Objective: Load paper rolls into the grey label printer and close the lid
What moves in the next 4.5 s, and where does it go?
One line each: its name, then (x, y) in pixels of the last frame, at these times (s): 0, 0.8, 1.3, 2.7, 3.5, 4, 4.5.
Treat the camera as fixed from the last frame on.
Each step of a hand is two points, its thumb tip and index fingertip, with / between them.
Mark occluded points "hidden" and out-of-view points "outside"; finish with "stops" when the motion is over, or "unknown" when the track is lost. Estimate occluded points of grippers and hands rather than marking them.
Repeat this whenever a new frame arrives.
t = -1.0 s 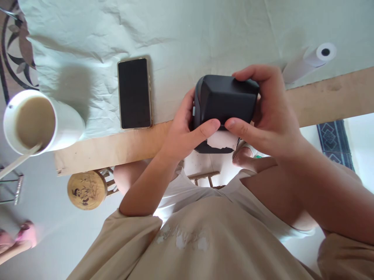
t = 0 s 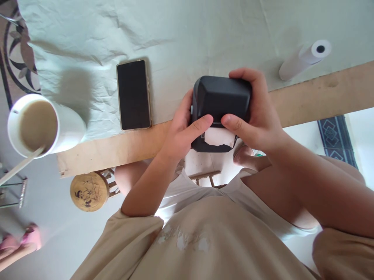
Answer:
grey label printer: (220, 113) (221, 106) (216, 112) (224, 94) (219, 94) (220, 97) (221, 93)
thin paper roll with wide black core: (220, 137) (216, 137) (209, 140) (228, 115) (257, 82) stops
thicker white paper roll with small core: (304, 60) (304, 60) (304, 60) (304, 60) (304, 60) (288, 68) (268, 79)
left hand: (212, 111)/(212, 93) (179, 93)/(203, 93) (182, 93)/(200, 95) (195, 96)/(209, 95) (189, 98)/(205, 94) (190, 97)/(206, 95) (201, 98)/(208, 90)
right hand: (220, 121)/(229, 78) (223, 118)/(234, 68) (219, 131)/(224, 72) (235, 123)/(234, 95) (274, 86)/(299, 40) unknown

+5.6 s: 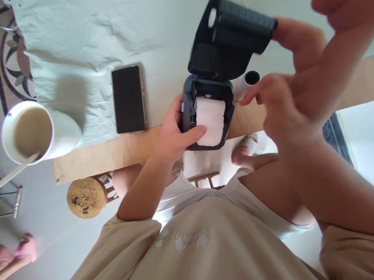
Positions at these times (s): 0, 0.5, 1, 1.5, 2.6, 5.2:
grey label printer: (212, 97) (210, 112) (209, 111) (209, 111) (210, 100) (213, 102)
thin paper roll with wide black core: (244, 84) (244, 84) (244, 84) (244, 84) hidden (227, 100)
thicker white paper roll with small core: (210, 117) (208, 140) (206, 138) (207, 138) (211, 111) (283, 70)
left hand: (206, 127)/(197, 96) (203, 123)/(198, 94) (202, 117)/(198, 95) (203, 117)/(198, 97) (192, 100)/(200, 95) (200, 107)/(203, 99)
right hand: (274, 78)/(301, 2) (216, 122)/(215, 88) (212, 121)/(214, 87) (212, 120)/(214, 88) (239, 96)/(249, 75) (233, 109)/(223, 92)

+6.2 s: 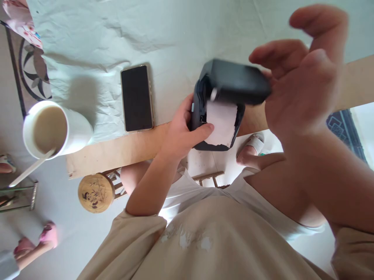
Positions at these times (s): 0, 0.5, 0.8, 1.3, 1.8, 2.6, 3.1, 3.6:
grey label printer: (221, 101) (220, 111) (216, 112) (225, 108) (216, 107) (219, 94) (221, 94) (214, 94)
thin paper roll with wide black core: (221, 121) (219, 134) (215, 136) (220, 137) (216, 133) (219, 104) (222, 110) (298, 52)
left hand: (214, 124)/(207, 99) (199, 108)/(203, 95) unknown
right hand: (298, 64)/(289, 19) (221, 124)/(225, 81) (220, 121)/(220, 83) (226, 128)/(234, 79) (226, 118)/(223, 77) (276, 63)/(271, 63) (227, 111)/(226, 100) (308, 55)/(284, 44)

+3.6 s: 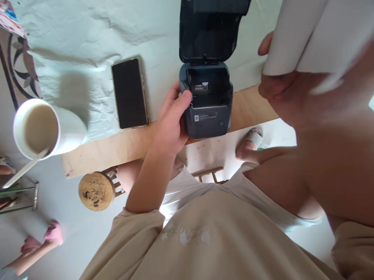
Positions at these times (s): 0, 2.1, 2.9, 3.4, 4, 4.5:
grey label printer: (207, 86) (209, 88) (211, 87) (216, 90) (211, 99) (210, 103)
thin paper roll with wide black core: (295, 35) hidden (249, 70) stops
thicker white paper roll with small core: hidden hidden (211, 104) (217, 110) (212, 130) (209, 132)
left hand: (189, 87)/(195, 83) (193, 88)/(196, 79) (211, 107)/(204, 89) (218, 122)/(190, 66) (206, 103)/(201, 89) (203, 102)/(202, 88)

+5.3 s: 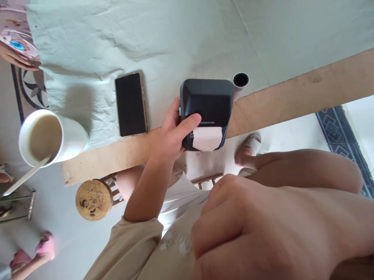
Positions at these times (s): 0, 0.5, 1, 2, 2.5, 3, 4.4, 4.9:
grey label printer: (206, 112) (206, 113) (205, 113) (205, 112) (205, 113) (206, 113) (204, 95) (205, 93)
thicker white paper roll with small core: (207, 138) (207, 139) (206, 139) (202, 139) (206, 138) (209, 138) (203, 110) (212, 113)
left hand: (200, 112)/(197, 103) (198, 113)/(197, 101) (199, 112)/(196, 103) (200, 112)/(196, 108) (200, 114)/(197, 107) (179, 97)/(196, 100) (188, 102)/(197, 95) (186, 103)/(197, 100)

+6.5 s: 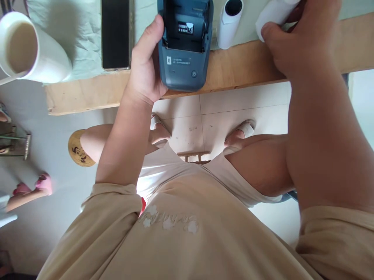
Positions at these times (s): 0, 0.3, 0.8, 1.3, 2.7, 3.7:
grey label printer: (184, 43) (185, 46) (184, 51) (174, 32) (168, 11) (172, 13)
thin paper roll with wide black core: (230, 23) (230, 23) (230, 23) (230, 23) hidden (184, 46)
thicker white paper roll with small core: (275, 16) (274, 19) (267, 23) (279, 5) hidden outside
left hand: (155, 7)/(188, 8) (144, 2)/(187, 6) (158, 15)/(181, 17) (157, 11)/(176, 17) (151, 7)/(168, 15) (170, 48)/(167, 27)
right hand: (268, 30)/outside (270, 30)/outside (263, 31)/outside (267, 44)/outside unknown

